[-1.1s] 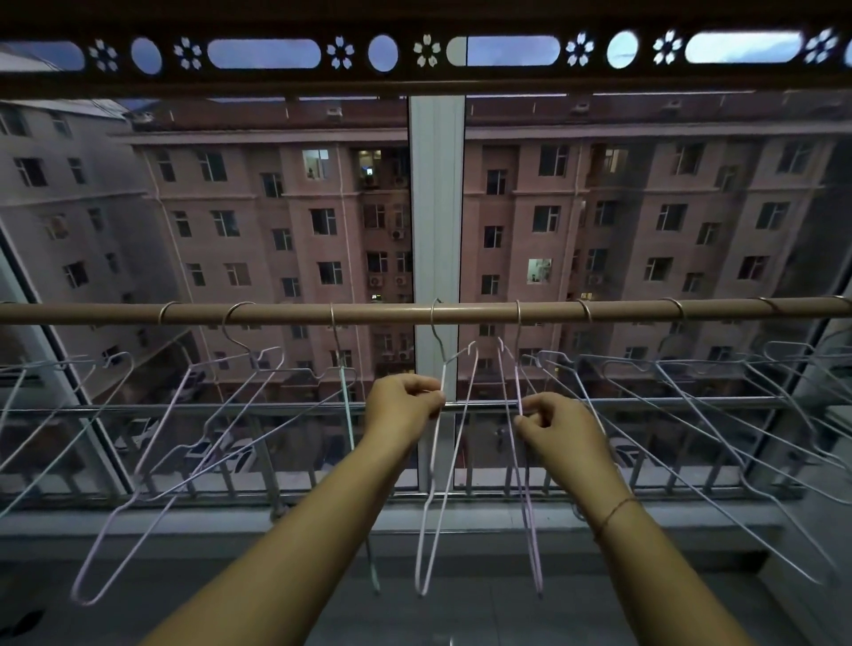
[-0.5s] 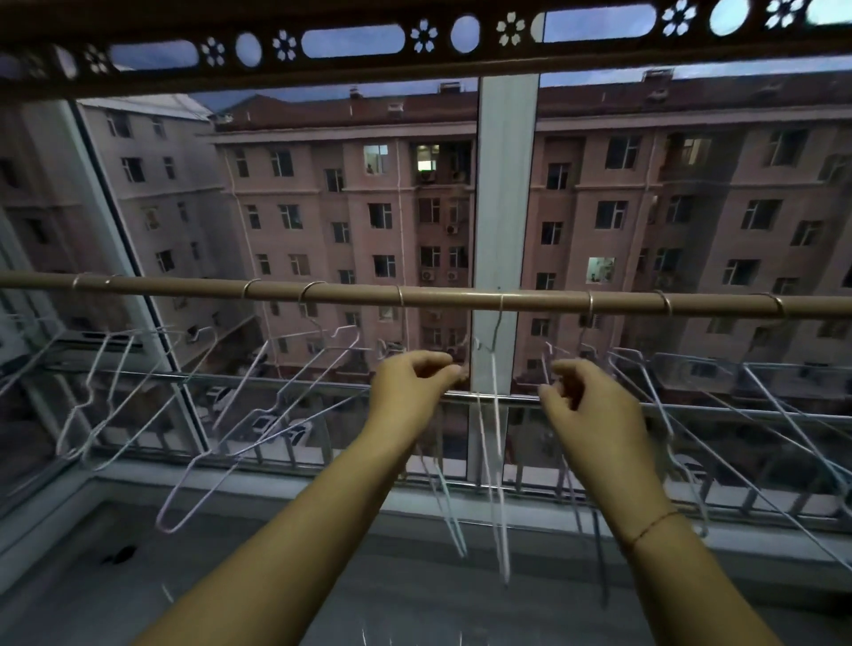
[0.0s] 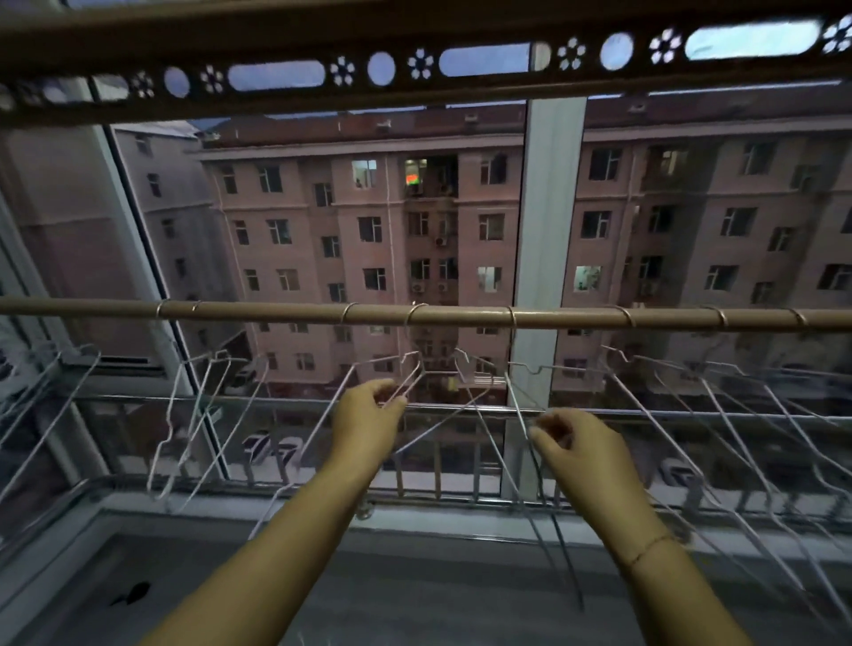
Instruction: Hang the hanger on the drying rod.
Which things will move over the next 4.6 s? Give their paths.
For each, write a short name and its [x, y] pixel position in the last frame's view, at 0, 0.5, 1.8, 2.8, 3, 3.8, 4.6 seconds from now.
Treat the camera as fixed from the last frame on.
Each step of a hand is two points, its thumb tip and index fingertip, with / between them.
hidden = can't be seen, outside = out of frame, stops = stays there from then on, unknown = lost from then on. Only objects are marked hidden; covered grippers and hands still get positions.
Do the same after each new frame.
mint green wire hanger: [530, 466] [530, 461] [470, 454] [470, 454] [470, 454] hidden hidden
pale grey wire hanger: [419, 420] [412, 430] [362, 421] [362, 421] [362, 421] hidden hidden
lilac wire hanger: [326, 440] [326, 440] [317, 436] [300, 441] [306, 446] [241, 421] [241, 421]
light blue wire hanger: [217, 426] [217, 426] [237, 425] [258, 426] [263, 421] stops
teal blue wire hanger: hidden hidden [6, 423] [6, 423] [6, 423] [15, 436] [109, 438]
left hand: [403, 394]/[394, 378] [417, 403]/[419, 398] [222, 377]/[224, 357] [250, 378]/[256, 357] [229, 374]/[237, 356] [13, 352]/[12, 337] [115, 368]/[123, 341]
right hand: [529, 424]/[531, 420] [521, 431]/[516, 439] [312, 396]/[341, 380] [296, 406]/[323, 382] [303, 401]/[332, 372] [142, 390]/[173, 373] [161, 376]/[151, 378]

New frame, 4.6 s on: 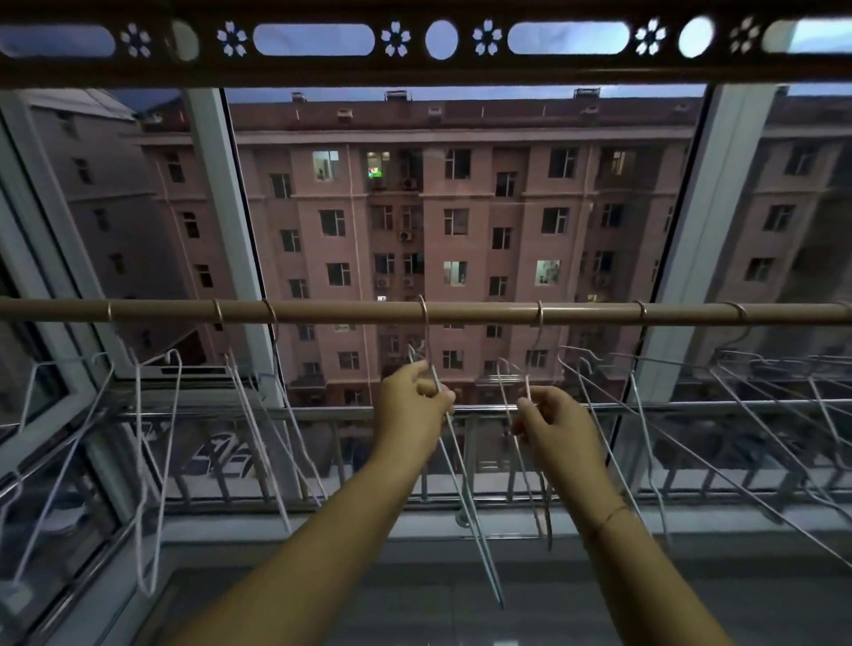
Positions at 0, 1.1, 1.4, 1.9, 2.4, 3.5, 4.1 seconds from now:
teal blue wire hanger: [462, 473] [445, 451] [445, 451] [445, 451] [445, 451] [445, 451] hidden
greyish pink wire hanger: [290, 426] [290, 426] [303, 446] [295, 451] [363, 434] [371, 447] [371, 447]
pink wire hanger: [257, 433] [268, 475] [281, 477] [284, 472] [290, 456] [295, 466] [295, 466]
lavender blue wire hanger: [47, 459] [47, 459] [47, 459] [47, 459] [47, 459] [48, 478] [73, 478]
left hand: [448, 388]/[423, 354] [236, 383]/[226, 373] [238, 395]/[242, 402] [247, 397]/[254, 393] [251, 392]/[257, 387] [23, 400]/outside [14, 395]/[21, 401]
right hand: [519, 396]/[511, 398] [328, 398]/[340, 372] [286, 398]/[305, 387] [287, 403]/[288, 406] [364, 392]/[366, 394] [114, 439]/[139, 424] [105, 437]/[112, 436]

